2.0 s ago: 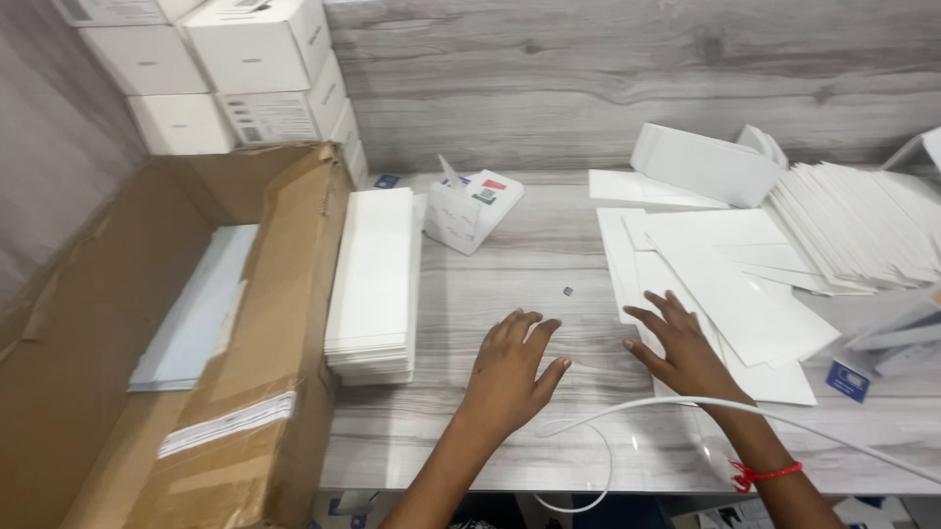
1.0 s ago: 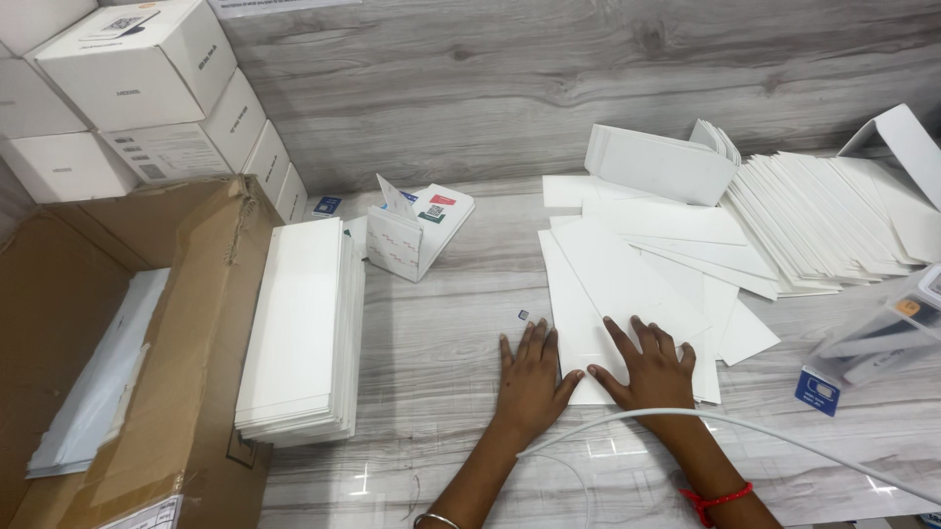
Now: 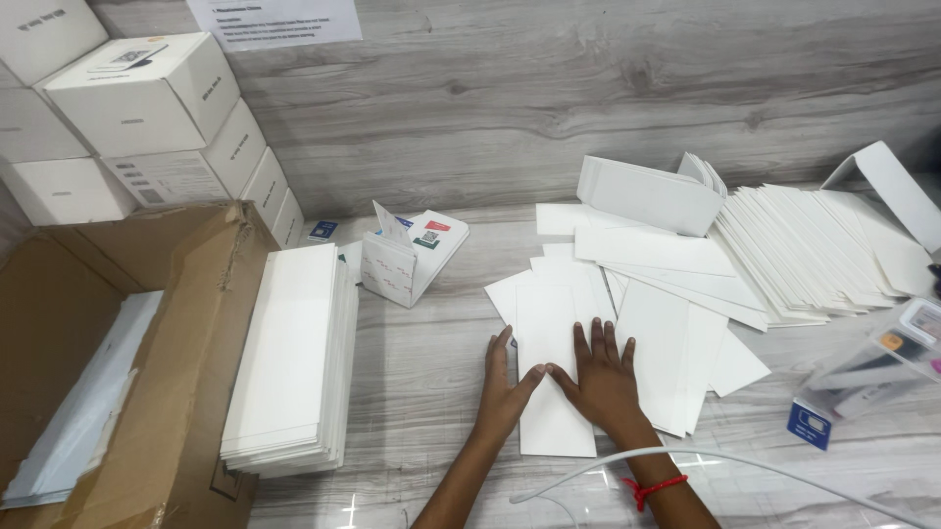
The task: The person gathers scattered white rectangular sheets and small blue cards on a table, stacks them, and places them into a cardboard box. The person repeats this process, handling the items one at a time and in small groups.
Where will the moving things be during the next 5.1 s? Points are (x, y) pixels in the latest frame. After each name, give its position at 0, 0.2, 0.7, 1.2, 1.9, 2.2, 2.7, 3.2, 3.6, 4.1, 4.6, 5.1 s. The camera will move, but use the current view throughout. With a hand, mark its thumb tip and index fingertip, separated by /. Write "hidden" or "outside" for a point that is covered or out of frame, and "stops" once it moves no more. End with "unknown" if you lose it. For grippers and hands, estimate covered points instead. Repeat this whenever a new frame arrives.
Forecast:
bunch of white rectangular sheets: (556, 356) (542, 363) (524, 368) (508, 382) (541, 404) (537, 403) (520, 400) (520, 400) (510, 351) (534, 360) (480, 337) (471, 322)
left hand: (543, 365)/(507, 327) (515, 352)/(481, 327) (523, 358)/(474, 328) (505, 355)/(459, 326) (498, 350)/(470, 333) (525, 371)/(481, 331) (525, 381)/(481, 334) (548, 415)/(478, 331) (512, 349)/(455, 307) (528, 377)/(518, 350) (472, 340)/(470, 330) (429, 331)/(454, 319)
right hand: (551, 366)/(582, 326) (534, 381)/(555, 335) (529, 383)/(549, 336) (533, 385)/(555, 341) (531, 392)/(547, 345) (525, 397)/(538, 348) (495, 328)/(491, 295) (471, 313)/(487, 295) (483, 245)/(513, 226) (552, 315)/(572, 286) (522, 388)/(517, 375) (506, 356)/(497, 344)

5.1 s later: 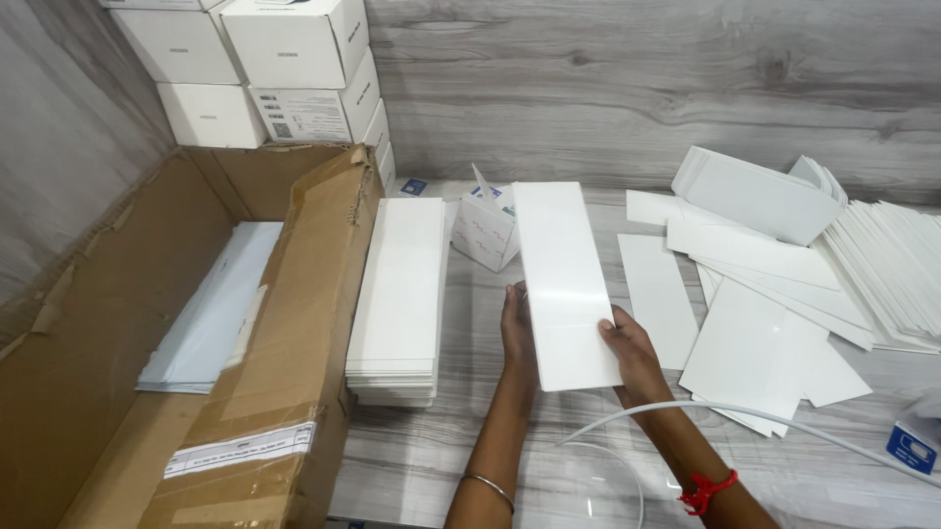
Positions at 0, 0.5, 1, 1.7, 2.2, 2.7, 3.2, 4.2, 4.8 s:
bunch of white rectangular sheets: (566, 287) (408, 286) (396, 285) stops
bunch of white rectangular sheets: (754, 353) (754, 353) (754, 353) (688, 340) (637, 349) (613, 377) (603, 399) (661, 326) (581, 287)
left hand: (521, 290)/(544, 283) (512, 290)/(536, 288) (545, 296)/(561, 298) (622, 336)/(606, 316) (619, 325)/(594, 302) (604, 324)/(575, 305) (579, 335)/(574, 334) (645, 354)/(641, 344) (529, 298)/(566, 290)
right hand: (599, 324)/(586, 312) (429, 315)/(431, 293) (542, 320)/(540, 284) (637, 375)/(672, 336) (649, 374)/(675, 337) (643, 387)/(646, 345) (628, 375)/(623, 358) (646, 372)/(656, 345) (615, 330)/(603, 309)

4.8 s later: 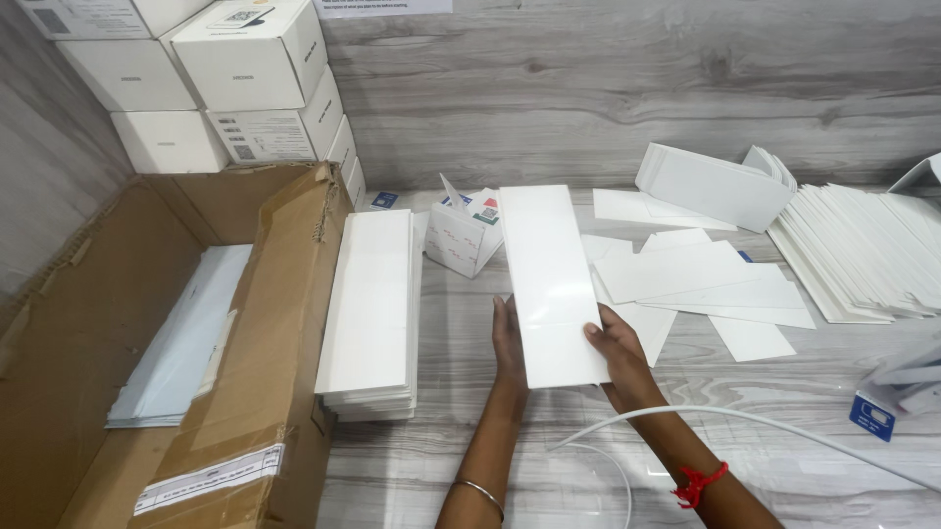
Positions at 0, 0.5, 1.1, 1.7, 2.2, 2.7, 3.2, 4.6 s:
bunch of white rectangular sheets: (553, 287) (399, 303) (366, 305) (363, 294) stops
bunch of white rectangular sheets: (694, 279) (694, 279) (694, 279) (694, 279) (689, 276) (649, 293) (645, 320) (592, 353)
bunch of white rectangular sheets: (632, 313) (632, 313) (632, 313) (632, 313) (632, 313) (619, 340) (640, 263) (629, 273)
single white rectangular sheet: (747, 331) (747, 331) (747, 331) (747, 331) (751, 327) (709, 299) (710, 298) (700, 301)
left hand: (501, 302)/(538, 291) (499, 296)/(534, 295) (506, 297)/(540, 298) (519, 299)/(546, 303) (549, 306)/(557, 312) (586, 337)/(561, 308) (591, 341)/(559, 304) (565, 322)/(565, 333)
right hand: (585, 326)/(574, 307) (431, 324)/(428, 290) (386, 353)/(412, 294) (373, 385)/(351, 335) (659, 320)/(692, 286) (635, 351)/(650, 315) (647, 347)/(663, 316) (605, 341)/(602, 307)

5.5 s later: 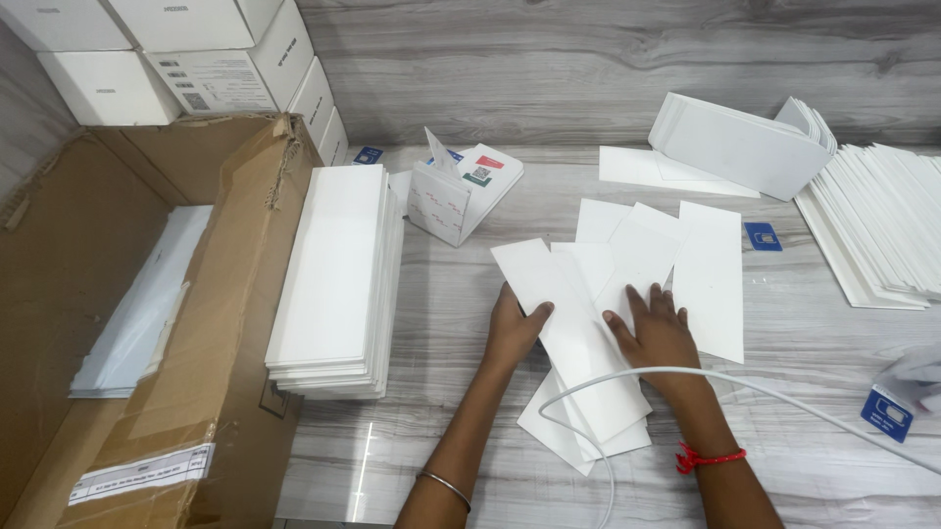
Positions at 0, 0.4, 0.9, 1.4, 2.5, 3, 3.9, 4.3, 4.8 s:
bunch of white rectangular sheets: (573, 345) (571, 351) (587, 363) (560, 311) (617, 258) (617, 269) (596, 280) (557, 268) (549, 266)
left hand: (549, 304)/(531, 283) (543, 305)/(529, 280) (555, 310)/(534, 288) (534, 285)/(514, 256) (582, 311)/(576, 292) (581, 309)/(583, 297) (565, 304)/(564, 296) (537, 288)/(542, 284) (504, 274)/(533, 275)
right hand: (605, 316)/(631, 287) (579, 321)/(594, 286) (583, 316)/(587, 278) (591, 310)/(605, 271) (612, 326)/(623, 305) (617, 334)/(618, 304) (604, 333)/(604, 297) (588, 329)/(580, 309) (589, 322)/(577, 307)

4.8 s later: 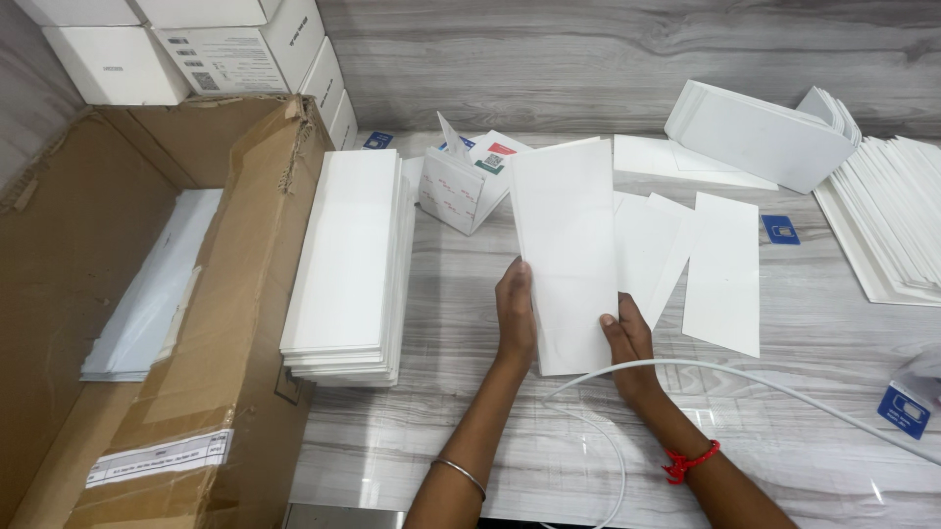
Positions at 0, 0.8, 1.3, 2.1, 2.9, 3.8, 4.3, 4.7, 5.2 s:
bunch of white rectangular sheets: (566, 257) (414, 259) (363, 255) (343, 255) stops
bunch of white rectangular sheets: (648, 256) (648, 256) (648, 256) (624, 275) (609, 275) (585, 276) (577, 281) (571, 280) (627, 243)
single white rectangular sheet: (723, 272) (723, 272) (723, 272) (727, 275) (661, 272) (656, 268) (643, 264) (651, 302) (651, 302)
left hand: (521, 265)/(549, 267) (524, 262)/(551, 268) (527, 263)/(556, 270) (592, 302)/(582, 283) (604, 308)/(568, 265) (568, 271)/(534, 256) (579, 293)/(563, 274) (563, 287)/(549, 265) (588, 294)/(580, 276)
right hand: (605, 315)/(592, 300) (447, 277)/(435, 258) (367, 264)/(406, 229) (688, 305)/(727, 277) (641, 316)/(674, 283) (586, 309)/(628, 276) (588, 311)/(613, 280) (586, 306)/(604, 275) (608, 306)/(608, 279)

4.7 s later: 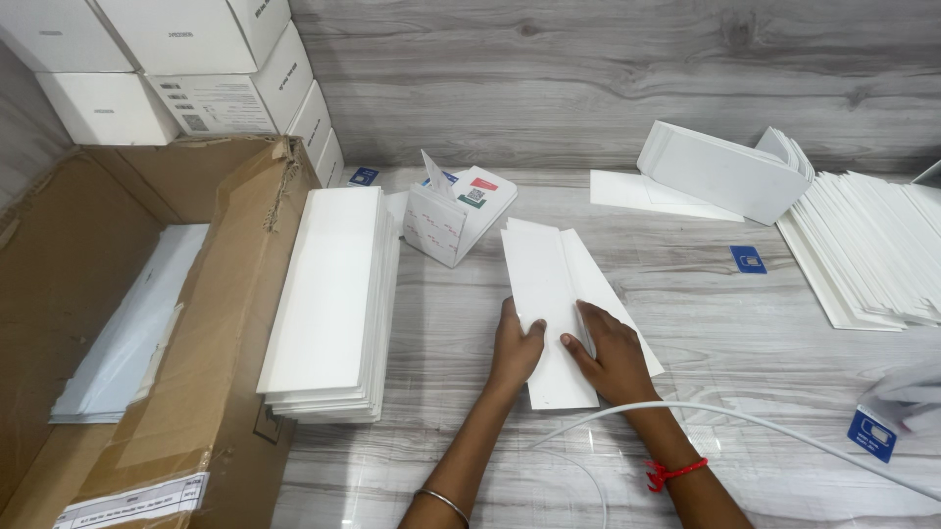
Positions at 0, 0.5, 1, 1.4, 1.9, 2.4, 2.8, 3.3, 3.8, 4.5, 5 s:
bunch of white rectangular sheets: (547, 312) (599, 277) (582, 278) (583, 278) (582, 276) (560, 269) (571, 270) (388, 270) (327, 287) (321, 294) (321, 294)
left hand: (541, 318)/(528, 296) (564, 325)/(556, 308) (561, 322)/(563, 316) (561, 321)/(563, 315) (561, 320)/(563, 315) (549, 310)/(550, 302) (535, 305)/(547, 304) (485, 285)/(511, 281) (503, 289)/(528, 294) (586, 342)/(576, 324) (662, 356)/(647, 311)
right hand: (564, 337)/(581, 306) (585, 336)/(584, 310) (586, 337)/(574, 320) (585, 337)/(575, 319) (584, 335)/(574, 317) (580, 337)/(575, 320) (576, 334)/(568, 317) (413, 312)/(402, 285) (333, 333)/(374, 331) (693, 379)/(696, 356) (768, 305)/(831, 262)

